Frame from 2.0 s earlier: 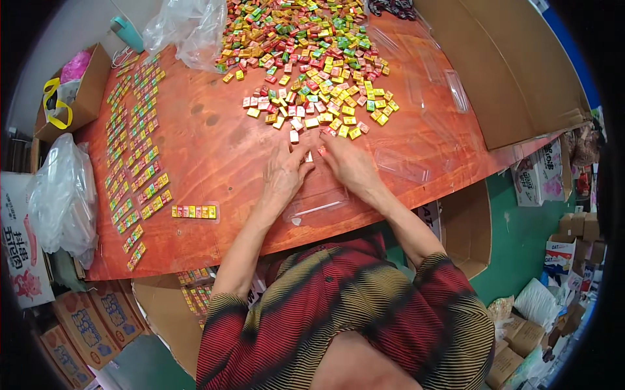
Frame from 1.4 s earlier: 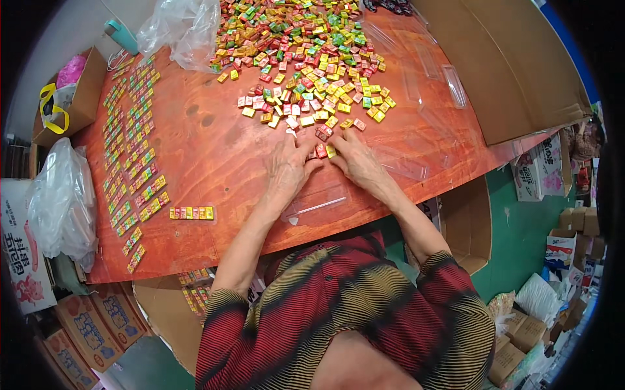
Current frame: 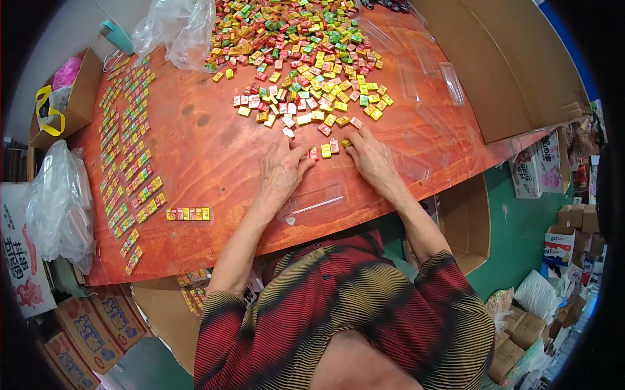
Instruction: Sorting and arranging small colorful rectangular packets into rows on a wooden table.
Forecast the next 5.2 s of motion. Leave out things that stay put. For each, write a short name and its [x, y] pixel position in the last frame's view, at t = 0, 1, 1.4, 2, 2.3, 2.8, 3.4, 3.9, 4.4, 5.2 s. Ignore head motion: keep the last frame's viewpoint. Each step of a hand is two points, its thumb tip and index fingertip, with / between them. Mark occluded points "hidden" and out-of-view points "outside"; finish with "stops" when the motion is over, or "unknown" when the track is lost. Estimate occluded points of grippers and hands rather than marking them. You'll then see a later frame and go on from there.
clear plastic tray: [312, 200] [312, 200] [312, 200] [312, 200] [312, 200] [312, 200] [312, 200] [302, 200] stops
row of red and yellow packets: [324, 150] [317, 151] [316, 152] [315, 172] [311, 184] [307, 170] [311, 197] [300, 201] [297, 199] [293, 201]
left hand: [313, 164]/[310, 147] [308, 167]/[307, 143] [308, 166]/[307, 146] [312, 183]/[310, 166] [308, 199]/[306, 182] [304, 180]/[301, 163] [307, 208]/[304, 190] [305, 223]/[293, 193] [310, 214]/[288, 176] [290, 207]/[284, 183]
right hand: [349, 149]/[351, 139] [333, 159]/[328, 135] [331, 161]/[331, 147] [333, 177]/[328, 164] [326, 185]/[323, 172] [324, 176]/[321, 162] [329, 201]/[324, 187] [327, 219]/[321, 189] [320, 234]/[315, 193] unknown

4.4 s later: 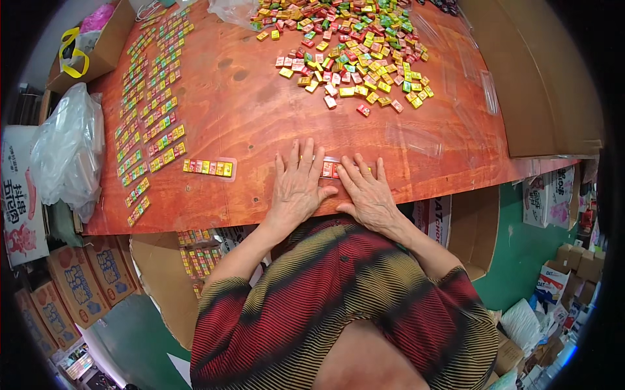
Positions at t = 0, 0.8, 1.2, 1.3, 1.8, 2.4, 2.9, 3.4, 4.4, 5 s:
clear tray filled with packets: [209, 168] [209, 168] [209, 168] [209, 168] [209, 168] [209, 168] [190, 185] [169, 184] stops
clear plastic tray: [328, 170] [325, 170] [326, 169] [326, 169] [326, 167] [272, 188] [233, 192] [185, 189] [167, 200] [167, 200]
row of red and yellow packets: [329, 170] [326, 170] [326, 169] [327, 169] [326, 167] [273, 181] [234, 192] [187, 188] [167, 200] [167, 200]
clear plastic tray: [414, 140] [414, 140] [414, 140] [414, 140] [414, 140] [414, 140] [414, 140] [414, 140] [355, 142] [320, 163]
clear plastic tray: hidden hidden hidden hidden hidden hidden hidden hidden [423, 144] [384, 153]
clear plastic tray: hidden hidden hidden hidden hidden hidden hidden hidden [457, 114] [458, 132]
left hand: [333, 189]/[318, 146] [315, 179]/[314, 153] [316, 179]/[315, 151] [323, 182]/[319, 151] [332, 194]/[310, 150] [295, 203]/[273, 171] [244, 193]/[223, 166] [193, 189]/[177, 175] [373, 170]/[381, 147] [328, 178]/[333, 167]

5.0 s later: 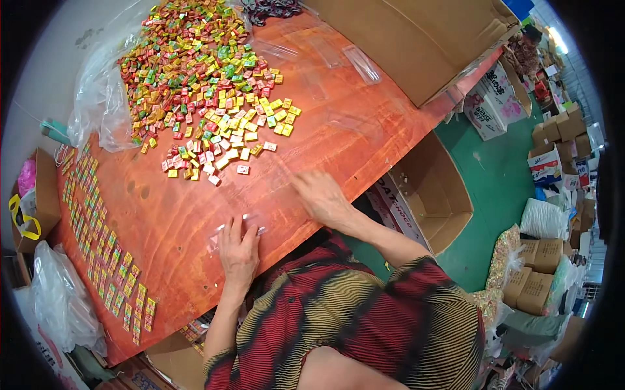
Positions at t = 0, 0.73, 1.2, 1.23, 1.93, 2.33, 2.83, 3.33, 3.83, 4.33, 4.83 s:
clear plastic tray: [237, 232] [225, 237] [225, 233] [225, 232] [223, 233] [228, 235] stops
clear plastic tray: [288, 190] [285, 201] stops
clear plastic tray: [350, 124] [320, 155] [327, 150] stops
clear plastic tray: [316, 83] [316, 83] [314, 76] [313, 74] [339, 122] stops
row of mostly yellow packets: hidden hidden hidden hidden hidden hidden hidden [214, 192] [211, 195] [201, 205] [214, 192]
left hand: [258, 236]/[255, 225] [244, 241]/[238, 230] [245, 238]/[239, 226] [245, 238]/[239, 225] [243, 238]/[230, 219] [250, 238]/[236, 217] [212, 181]/[203, 164] [214, 204]/[201, 186] [207, 203]/[204, 193] [204, 212]/[195, 196] [221, 203]/[208, 186]
right hand: [302, 198]/[294, 180] [321, 155]/[322, 145] [323, 80]/[327, 77] [327, 80]/[329, 77] [331, 160]/[326, 136] [298, 210]/[281, 195] [222, 174]/[214, 167] [229, 182]/[223, 178] [209, 165]/[207, 162] [204, 190]/[205, 177] [225, 190]/[222, 183]

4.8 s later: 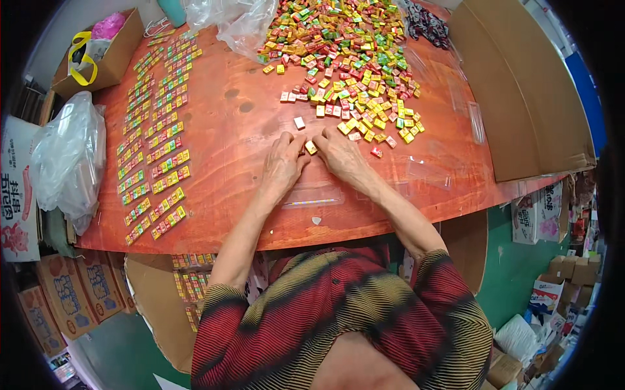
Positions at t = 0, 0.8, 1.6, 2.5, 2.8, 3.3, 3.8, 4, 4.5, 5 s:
row of mostly yellow packets: [309, 147] [329, 149] [320, 151] [324, 154] [325, 155] [331, 162] [332, 163] [334, 162] [327, 162] [323, 162]
left hand: [308, 160]/[307, 138] [318, 160]/[318, 143] [310, 165]/[309, 146] [320, 165]/[320, 150] [319, 163]/[319, 148] [314, 167]/[315, 151] [317, 173]/[322, 157] [322, 173]/[327, 155] [313, 173]/[320, 151] [317, 174]/[319, 158]
right hand: [320, 152]/[321, 144] [358, 157]/[361, 149] [355, 158]/[355, 148] [349, 126]/[351, 125] [351, 131]/[354, 125] [358, 157]/[351, 148] [370, 161]/[365, 148] [364, 167]/[363, 157] [341, 173]/[337, 151] [335, 173]/[332, 157]

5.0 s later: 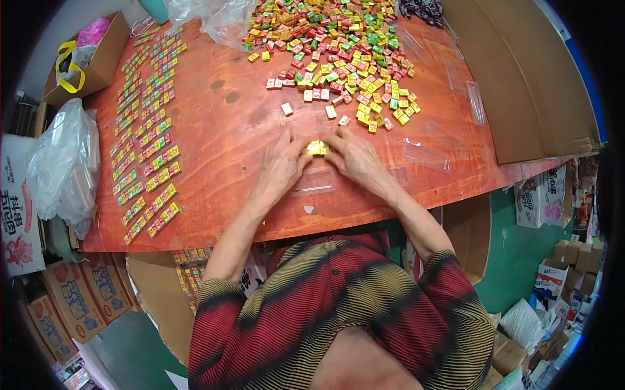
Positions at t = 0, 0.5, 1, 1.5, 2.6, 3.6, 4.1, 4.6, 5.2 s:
clear plastic tray: [304, 182] [304, 182] [297, 193] [297, 194] [220, 179] stops
row of mostly yellow packets: [316, 148] [304, 190] [297, 193] [297, 193] [219, 179] stops
left hand: [311, 160]/[312, 143] [294, 203]/[289, 181] [290, 207]/[279, 177] [291, 209]/[278, 177] [303, 124]/[299, 111] [328, 146]/[330, 127] [326, 144]/[328, 125] [323, 149]/[321, 130] [325, 144]/[325, 128]
right hand: [329, 158]/[326, 142] [327, 191]/[323, 176] [317, 208]/[316, 184] [321, 207]/[313, 174] [327, 125]/[326, 115] [351, 138]/[352, 134] [347, 132]/[353, 133] [343, 138]/[350, 133] [323, 108]/[331, 105]

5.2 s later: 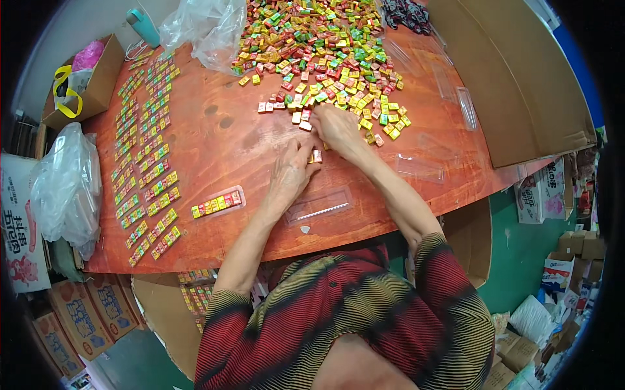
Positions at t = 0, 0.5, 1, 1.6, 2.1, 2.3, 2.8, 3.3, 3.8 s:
row of pink and yellow packets: [315, 156] [307, 157] [308, 157] [328, 153] [328, 152] [327, 154] [322, 158] [318, 158] [325, 159]
left hand: [317, 164]/[315, 148] [299, 171]/[297, 155] [309, 170]/[306, 147] [321, 165]/[319, 148] [321, 163]/[319, 148] [319, 165]/[318, 150] [313, 171]/[313, 146] [300, 171]/[301, 149] [309, 174]/[308, 151]
right hand: [313, 128]/[320, 124] [307, 118]/[316, 115] [335, 148]/[331, 139] [353, 156]/[355, 149] [346, 152]/[348, 150] [346, 158]/[346, 154] [359, 136]/[354, 130] [359, 141]/[364, 132] [353, 157]/[359, 144]

